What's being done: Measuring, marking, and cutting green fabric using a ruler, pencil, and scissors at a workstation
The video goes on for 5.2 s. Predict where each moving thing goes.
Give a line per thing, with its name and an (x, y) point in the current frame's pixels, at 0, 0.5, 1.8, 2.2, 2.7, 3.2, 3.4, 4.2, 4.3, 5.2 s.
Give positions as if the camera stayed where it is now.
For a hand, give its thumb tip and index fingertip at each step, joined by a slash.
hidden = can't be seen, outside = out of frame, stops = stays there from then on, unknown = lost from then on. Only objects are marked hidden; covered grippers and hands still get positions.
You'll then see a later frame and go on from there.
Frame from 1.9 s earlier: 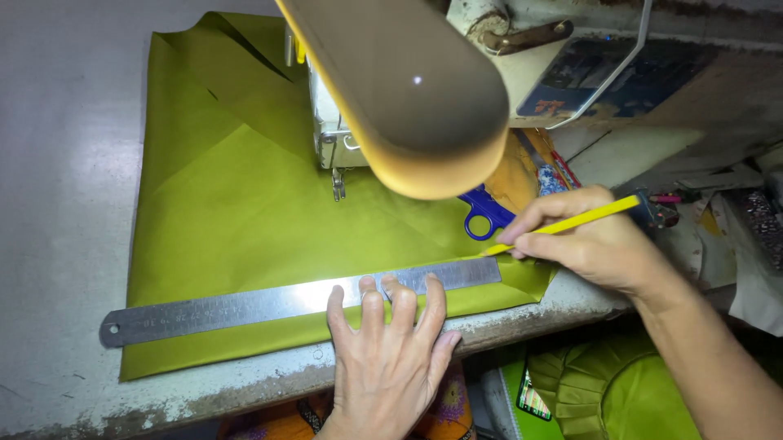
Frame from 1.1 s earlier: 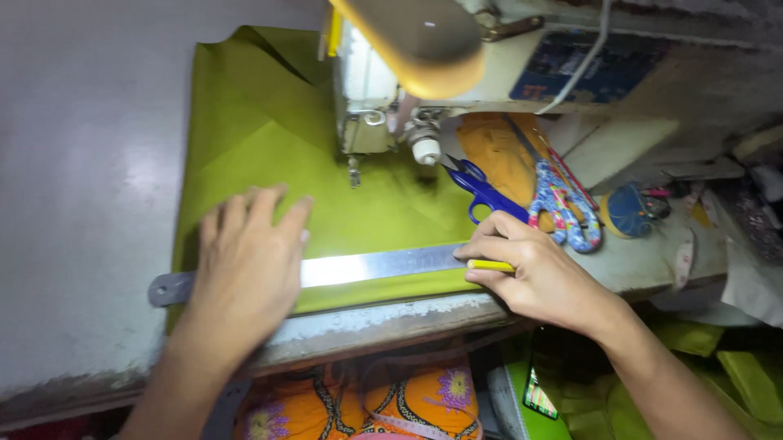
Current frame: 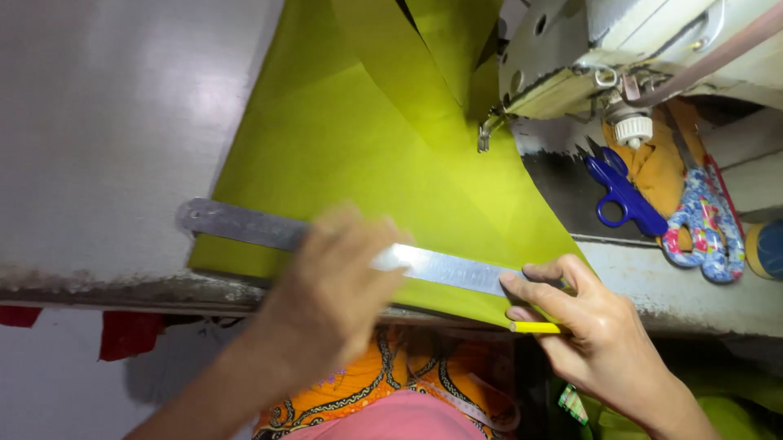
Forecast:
steel ruler: (373, 253) (333, 246) (369, 258) (433, 274) (435, 278) (456, 278) (465, 279) (480, 280) (478, 283) (429, 273)
yellow pencil: (541, 328) (488, 278) (571, 331) (631, 350) (636, 348) (648, 348) (653, 346) hidden hidden (632, 271)
left hand: (362, 271)/(392, 260) (409, 328)/(425, 305) (453, 332)/(438, 307) (493, 322)/(473, 297) (485, 317)/(492, 286) (486, 322)/(492, 284) (491, 325)/(493, 285) (497, 320)/(497, 288) (498, 322)/(496, 286) (500, 318)/(538, 287)
right hand: (519, 317)/(505, 279) (496, 297)/(489, 266) (574, 326)/(553, 293) (617, 336)/(604, 305) (619, 333)/(609, 304) (642, 344)/(622, 303) (634, 325)/(619, 309) unknown

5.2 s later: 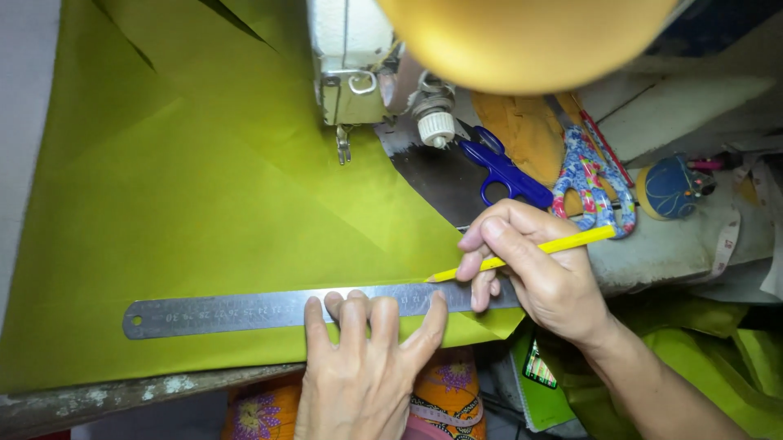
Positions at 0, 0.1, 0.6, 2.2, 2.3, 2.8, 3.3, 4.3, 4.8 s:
steel ruler: (321, 306) (325, 305) (325, 298) outside outside hidden hidden hidden hidden
yellow pencil: (524, 254) (555, 252) (610, 299) outside outside (617, 432) outside (747, 427) (728, 259)
left hand: (408, 333)/(439, 291) (404, 336)/(439, 292) (403, 334)/(403, 296) unknown
right hand: (492, 226)/(470, 247) (513, 223)/(493, 246) (488, 301)/(489, 296) outside outside (582, 410)/(598, 418) outside unknown

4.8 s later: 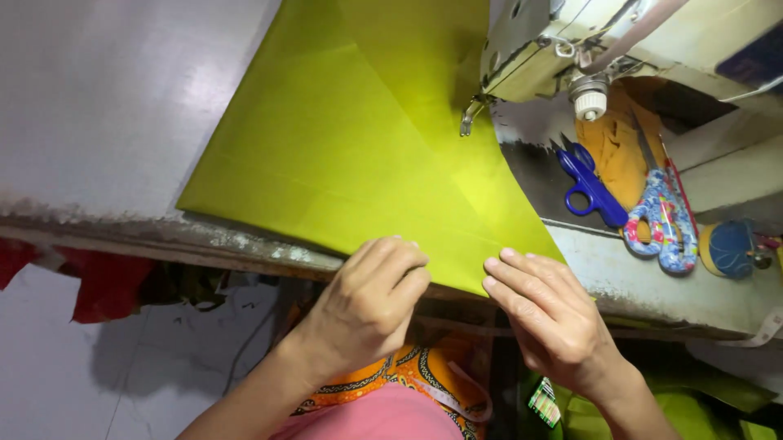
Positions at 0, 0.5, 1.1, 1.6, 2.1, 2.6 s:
large green fabric piece: (361, 134) (361, 134) (366, 125) (315, 56) (285, 38) (295, 39)
left hand: (408, 283)/(420, 283) (404, 279)/(418, 283) (355, 233)/(323, 181) (231, 124)/(225, 64) (327, 194)/(242, 92) (335, 225)/(242, 89)
right hand: (510, 306)/(489, 285) (517, 307)/(489, 282) (499, 318)/(481, 285) (326, 276)/(315, 237) (328, 276)/(317, 242) (324, 289)/(314, 245)

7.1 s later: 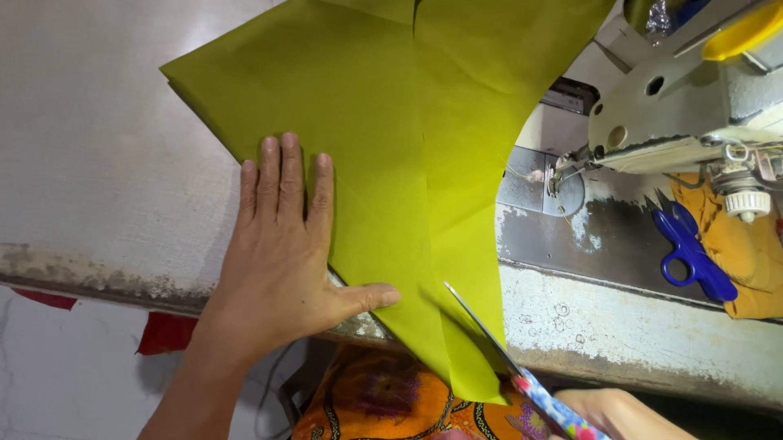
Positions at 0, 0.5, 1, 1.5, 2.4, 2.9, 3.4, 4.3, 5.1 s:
floral-handled scissors: hidden (516, 367) (494, 351) (468, 317) (441, 285) (409, 255) (409, 254) (373, 225) (341, 185)
left hand: (396, 297)/(324, 153) (400, 300)/(323, 157) (405, 304)/(314, 160) (410, 302)/(316, 158) (418, 299)/(308, 154) (421, 301)/(294, 155) (373, 231)/(310, 154) (332, 222)/(232, 93) (338, 222)/(238, 92)

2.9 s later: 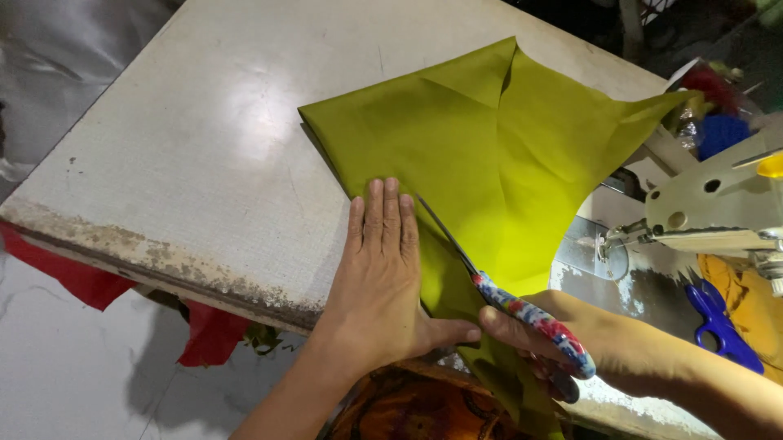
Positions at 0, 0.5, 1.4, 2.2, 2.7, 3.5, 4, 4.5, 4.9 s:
floral-handled scissors: (489, 291) (489, 296) (472, 265) (441, 226) (432, 230) (395, 196) (381, 173) (362, 148) (363, 150)
left hand: (486, 336)/(408, 193) (455, 266)/(408, 194) (409, 254)/(345, 134) (414, 255)/(349, 134) stops
right hand: (481, 318)/(521, 359) (474, 331)/(531, 352) (456, 282)/(513, 305) (434, 243)/(480, 263) (419, 253)/(475, 275) (395, 219)/(445, 248) (375, 196)/(422, 209) (361, 162)/(386, 182) (357, 170)/(400, 190)

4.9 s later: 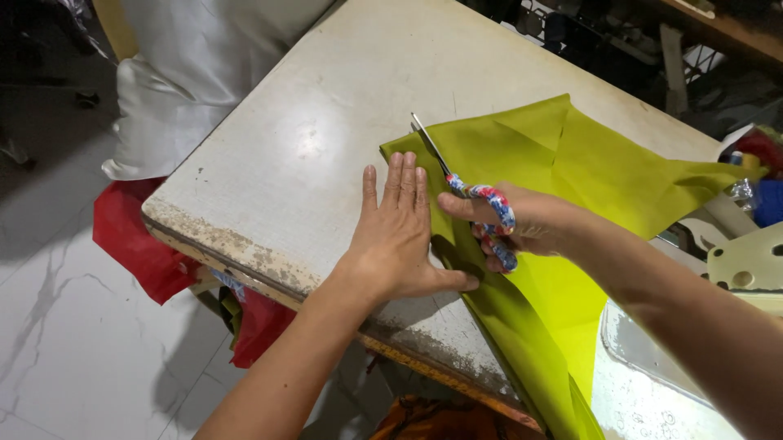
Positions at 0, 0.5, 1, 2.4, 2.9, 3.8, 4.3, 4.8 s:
green fabric strip: hidden (498, 305) (493, 320) (539, 345) (540, 353) (535, 328) (519, 325) (513, 323)
floral-handled scissors: (458, 186) (447, 169) (463, 176) (765, 379) stops
left hand: (475, 288)/(423, 169) (475, 288)/(425, 171) (464, 290)/(420, 172) (496, 327)/(424, 234) (387, 239)/(404, 230) (607, 371)/(611, 392) (588, 383)/(631, 403) (569, 393)/(633, 412)
right hand: (437, 201)/(472, 223) (426, 178)/(454, 200) (428, 193)/(478, 211) (529, 406)/(527, 374) (520, 408)/(525, 372) (552, 427)/(554, 417) outside/(667, 432) outside/(655, 439)

